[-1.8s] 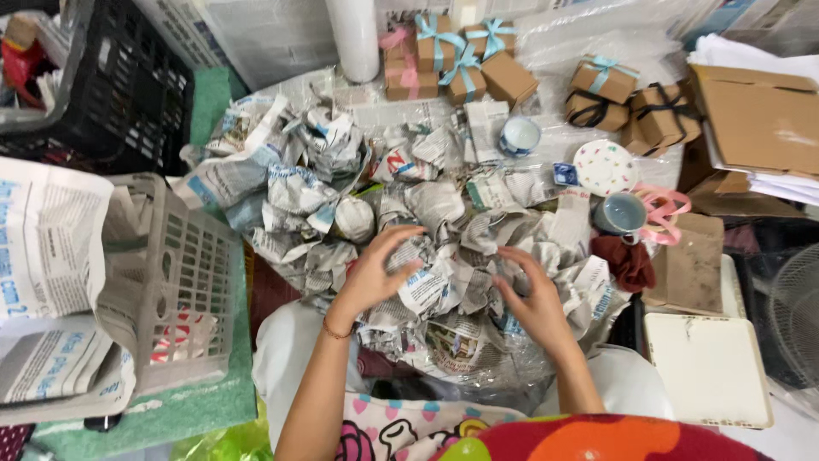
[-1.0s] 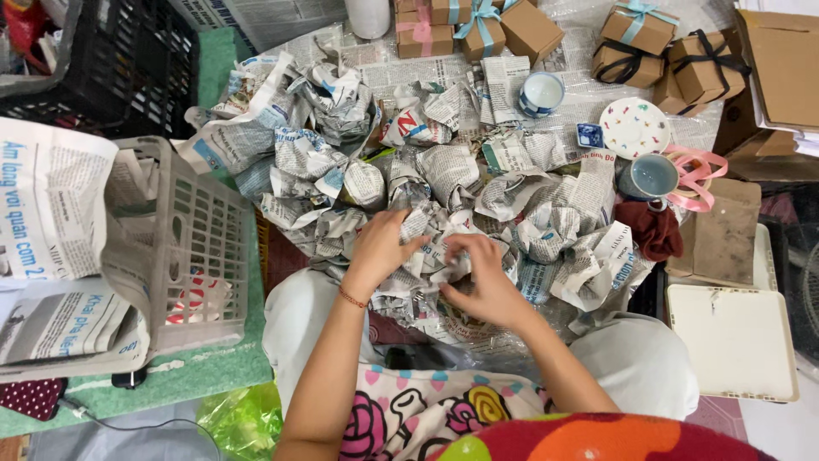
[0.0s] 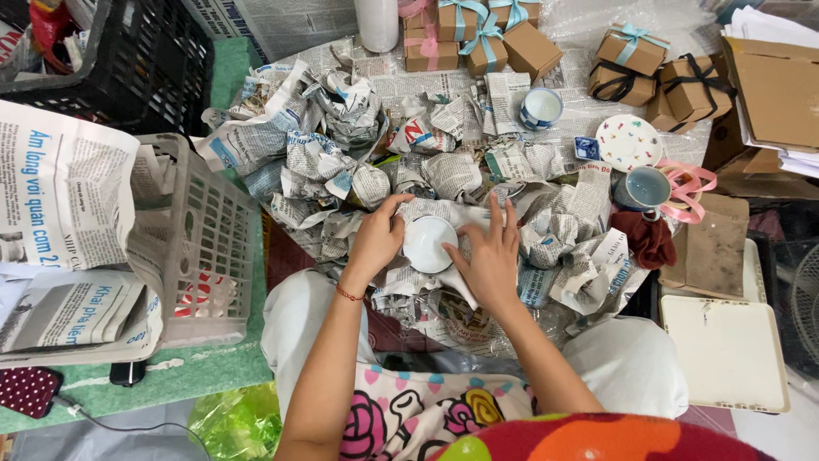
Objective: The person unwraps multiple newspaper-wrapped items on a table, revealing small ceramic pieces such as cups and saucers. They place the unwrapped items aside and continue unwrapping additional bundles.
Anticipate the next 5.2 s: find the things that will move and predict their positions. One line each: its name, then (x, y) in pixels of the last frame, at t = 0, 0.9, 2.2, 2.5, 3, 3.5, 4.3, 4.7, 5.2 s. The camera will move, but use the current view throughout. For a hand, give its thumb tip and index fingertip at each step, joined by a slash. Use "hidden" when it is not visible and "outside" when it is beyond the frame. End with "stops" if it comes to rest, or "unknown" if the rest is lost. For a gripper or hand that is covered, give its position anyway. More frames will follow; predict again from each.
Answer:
newspaper sheet with long blue headline: (458, 230) (421, 185) (456, 196) (462, 238) (510, 254) (506, 237) (535, 245) (547, 248) (531, 254)
white saucer with blue rim: (429, 243) (650, 132) (642, 136) stops
left hand: (400, 218)/(408, 198) (398, 170)/(398, 157) (429, 188)/(418, 170) (440, 217)/(426, 193) (449, 225)/(463, 203) (467, 222)/(458, 207) (491, 247)/(485, 245) (498, 273)/(490, 268) (478, 218)/(477, 220)
right hand: (449, 246)/(464, 233) (670, 139)/(658, 154) (506, 238)/(551, 172) (473, 297)/(541, 198) (544, 267)/(553, 203) (551, 246)/(580, 196) (585, 222)/(588, 219) (600, 219)/(594, 217) (589, 259)/(602, 255)

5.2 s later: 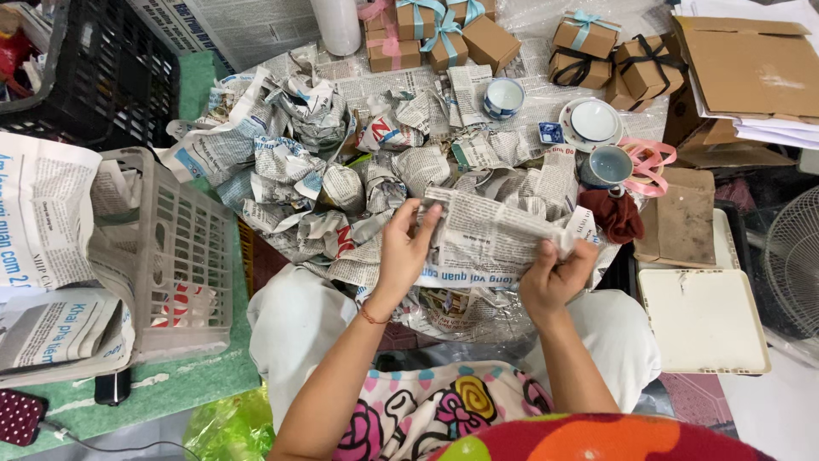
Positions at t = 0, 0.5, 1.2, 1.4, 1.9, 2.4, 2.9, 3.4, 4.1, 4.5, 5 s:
newspaper sheet with long blue headline: (493, 241) (481, 246) (466, 208) (469, 235) (471, 278) (477, 248) (474, 234) (517, 67) (476, 88) (471, 81) (469, 88)
newspaper sheet with black-and-white photo: hidden hidden hidden hidden hidden hidden hidden hidden (392, 221) (392, 221) (401, 236)
left hand: (440, 211)/(441, 213) (433, 218)/(427, 211) (437, 224)/(445, 208) (441, 232)/(449, 219) (432, 284)/(443, 281) (436, 263)/(431, 230) (429, 231)/(424, 185) (358, 175)/(356, 156) (349, 175)/(332, 151) (355, 178)/(339, 150) (401, 227)/(400, 191)
right hand: (550, 241)/(563, 236) (540, 213)/(542, 215) (427, 310)/(446, 283) (491, 250)/(536, 206) (507, 257)/(518, 268) (552, 233)/(539, 250) (493, 253)/(503, 203) (535, 92)/(535, 59) (456, 129)/(478, 106) (450, 118)/(462, 87) (414, 259)/(406, 207)

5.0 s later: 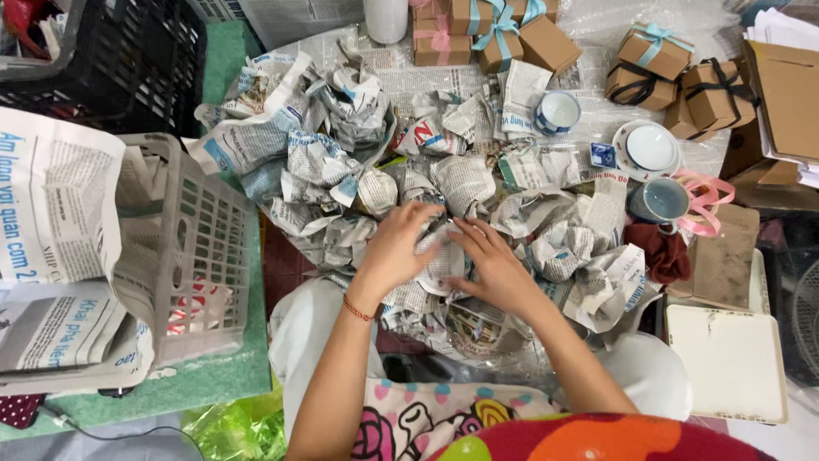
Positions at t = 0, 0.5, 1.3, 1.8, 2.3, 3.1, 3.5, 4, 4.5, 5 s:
newspaper sheet with black-and-white photo: (439, 260) (446, 246) (424, 288) (442, 268) (449, 263) (462, 242) (497, 222) (494, 220) (525, 231) (513, 269)
white saucer with red pattern: hidden (440, 272) (479, 247) (649, 143) (645, 139) (663, 145) stops
left hand: (438, 248)/(440, 209) (429, 244)/(436, 221) (452, 293)/(445, 219) (434, 233)/(447, 216) (443, 280)/(442, 207) (422, 208)/(422, 232) (449, 232)/(450, 223) (481, 235)/(486, 238) (464, 238)/(473, 199) (471, 236)/(473, 230)
right hand: (448, 283)/(446, 228) (467, 292)/(460, 264) (504, 270)/(502, 256) (654, 150)/(662, 154) (630, 154)/(639, 157) (546, 254)/(552, 236) (565, 271)/(589, 231) (495, 286)/(516, 258) (568, 261)/(582, 240) (576, 256)/(590, 244)

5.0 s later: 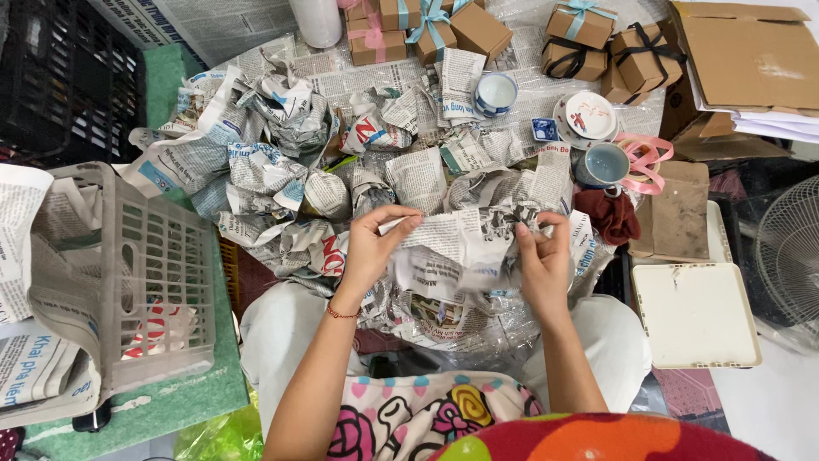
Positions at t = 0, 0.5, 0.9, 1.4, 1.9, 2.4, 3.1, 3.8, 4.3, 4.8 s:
newspaper sheet with black-and-white photo: (461, 250) (452, 261) (460, 256) (470, 250) (465, 218) (490, 218) (472, 262) (454, 211) (480, 30) (453, 84)
left hand: (416, 222)/(419, 216) (412, 222)/(417, 214) (409, 219)/(411, 200) (412, 230)/(411, 197) (396, 212)/(380, 177) (440, 231)/(438, 213) (414, 230)/(427, 235) (427, 227)/(417, 184) (383, 189)/(342, 148) (381, 192)/(339, 148)
right hand: (521, 230)/(534, 217) (515, 238)/(506, 238) (517, 233)/(515, 245) (525, 236)/(525, 230) (534, 228)/(526, 224) (498, 241)/(499, 233) (526, 261)/(516, 272) (551, 200)/(535, 181) (493, 76)/(493, 59) (456, 119)/(464, 95)

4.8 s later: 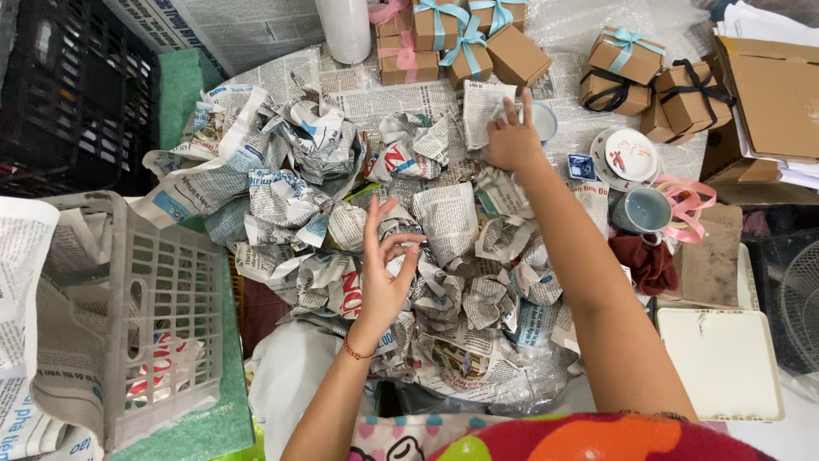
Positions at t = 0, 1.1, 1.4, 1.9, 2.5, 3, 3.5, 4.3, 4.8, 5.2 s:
blue and white teacup: (541, 123) (494, 121) (501, 129) stops
newspaper sheet with colorful stripes: (500, 192) (500, 192) (500, 192) (500, 192) (510, 198) (514, 207) (494, 247) (443, 219) (448, 222) (463, 223)
small white ceramic dish: hidden hidden hidden hidden hidden (521, 213) (522, 276) (641, 151) (627, 151) (658, 170)
left hand: (416, 247)/(373, 198) (412, 248)/(383, 204) (408, 256)/(412, 224) (427, 265)/(428, 236) (459, 263)/(466, 238) (460, 260)/(466, 232) (457, 243)/(461, 241) (415, 225)/(418, 221) (418, 233)/(419, 220) (430, 236)/(434, 230)
right hand: (486, 149)/(496, 123) (478, 140)/(500, 96) (500, 122)/(525, 85) (488, 271)/(497, 223) (518, 240)/(531, 230) (535, 200)/(543, 204) (531, 246)/(540, 245) (662, 153)/(664, 159) (639, 164)/(649, 168) (582, 177)/(622, 159)

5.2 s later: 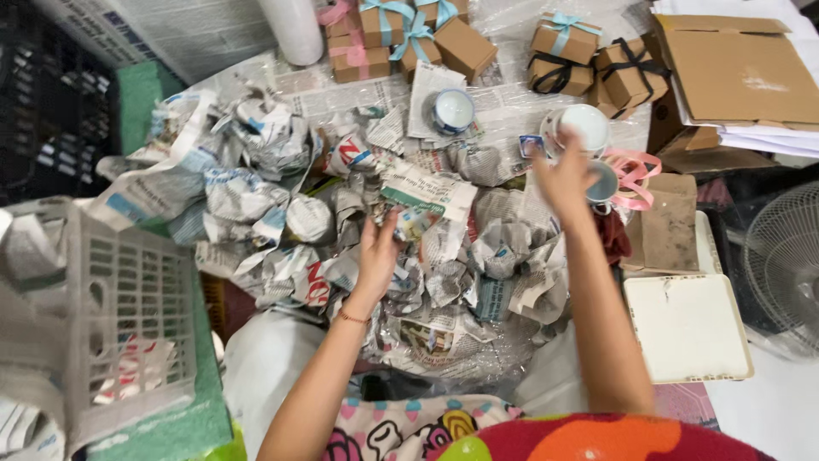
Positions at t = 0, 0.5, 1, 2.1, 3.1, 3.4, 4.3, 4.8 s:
newspaper sheet with colorful stripes: (422, 202) (435, 238) (415, 245) (453, 238) (464, 231) (471, 243) (449, 206) (455, 296)
left hand: (391, 217)/(395, 212) (408, 230)/(406, 225) (370, 224)/(376, 219) (392, 236)/(392, 232) (402, 247)/(399, 220) (400, 230)/(386, 246) (403, 245)/(400, 243) (422, 273)/(438, 265)
right hand: (529, 148)/(566, 129) (456, 260)/(468, 221) (406, 290)/(460, 237) (501, 232)/(495, 232) (517, 230)/(514, 222) (528, 224)/(514, 228) (470, 249)/(470, 225) (504, 273)/(489, 277)

